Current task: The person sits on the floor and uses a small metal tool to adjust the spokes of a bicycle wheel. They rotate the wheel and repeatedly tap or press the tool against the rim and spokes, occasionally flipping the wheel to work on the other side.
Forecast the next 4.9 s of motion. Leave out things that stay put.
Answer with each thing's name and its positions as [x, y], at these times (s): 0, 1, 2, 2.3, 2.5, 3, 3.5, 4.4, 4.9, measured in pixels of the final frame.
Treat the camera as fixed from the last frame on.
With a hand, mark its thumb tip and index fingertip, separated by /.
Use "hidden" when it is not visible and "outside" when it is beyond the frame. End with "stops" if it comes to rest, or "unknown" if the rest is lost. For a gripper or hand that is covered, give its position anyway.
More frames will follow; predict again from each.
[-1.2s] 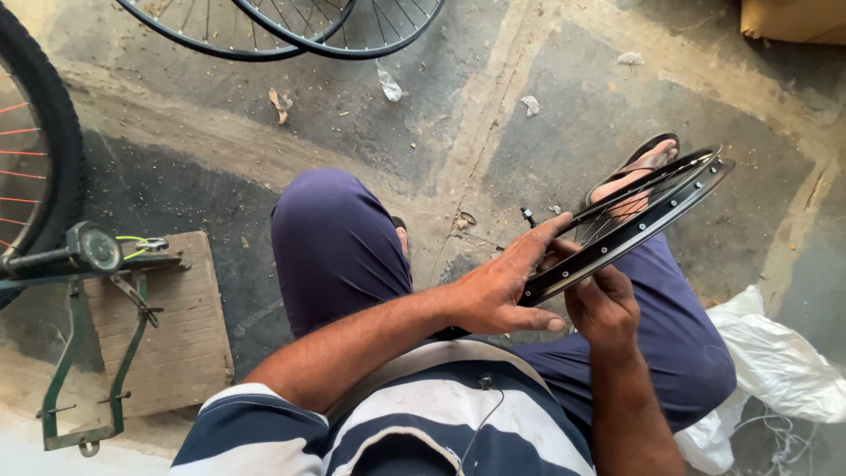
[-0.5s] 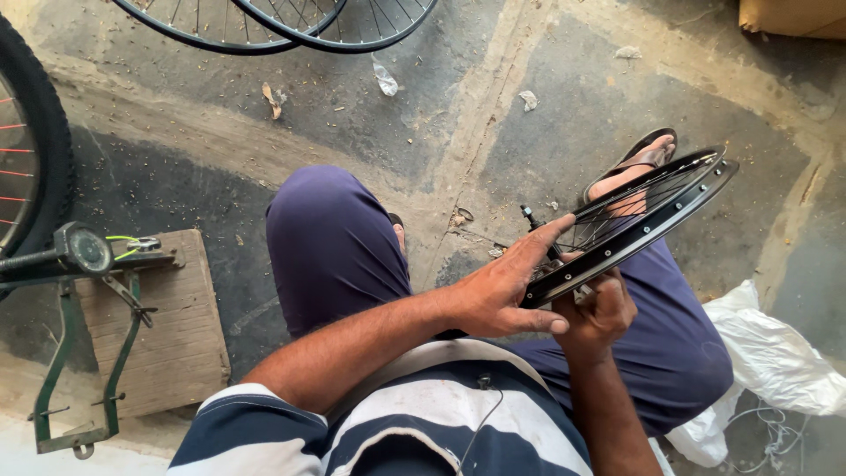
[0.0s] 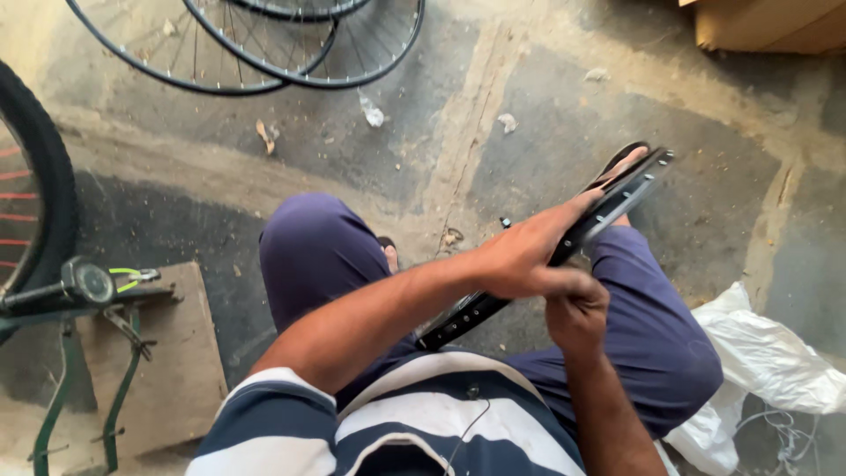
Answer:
black bicycle wheel without tire: [549, 249] [598, 238] [595, 235] [590, 231] [592, 234] [597, 239] [589, 236] [585, 239] [580, 236]
left hand: [578, 286]/[589, 190] [531, 326]/[542, 234] [526, 325]/[537, 234] [525, 325]/[532, 232] [523, 325]/[534, 233] [528, 330]/[537, 238] [525, 324]/[525, 230] [518, 334]/[502, 313] [518, 332]/[505, 309]
right hand: [555, 282]/[551, 268] [550, 259]/[579, 282] [544, 257]/[554, 240] [542, 286]/[547, 265] [541, 258]/[570, 282] [568, 304]/[557, 268] [532, 278]/[561, 265] [547, 295]/[547, 248] [551, 265]/[567, 278]

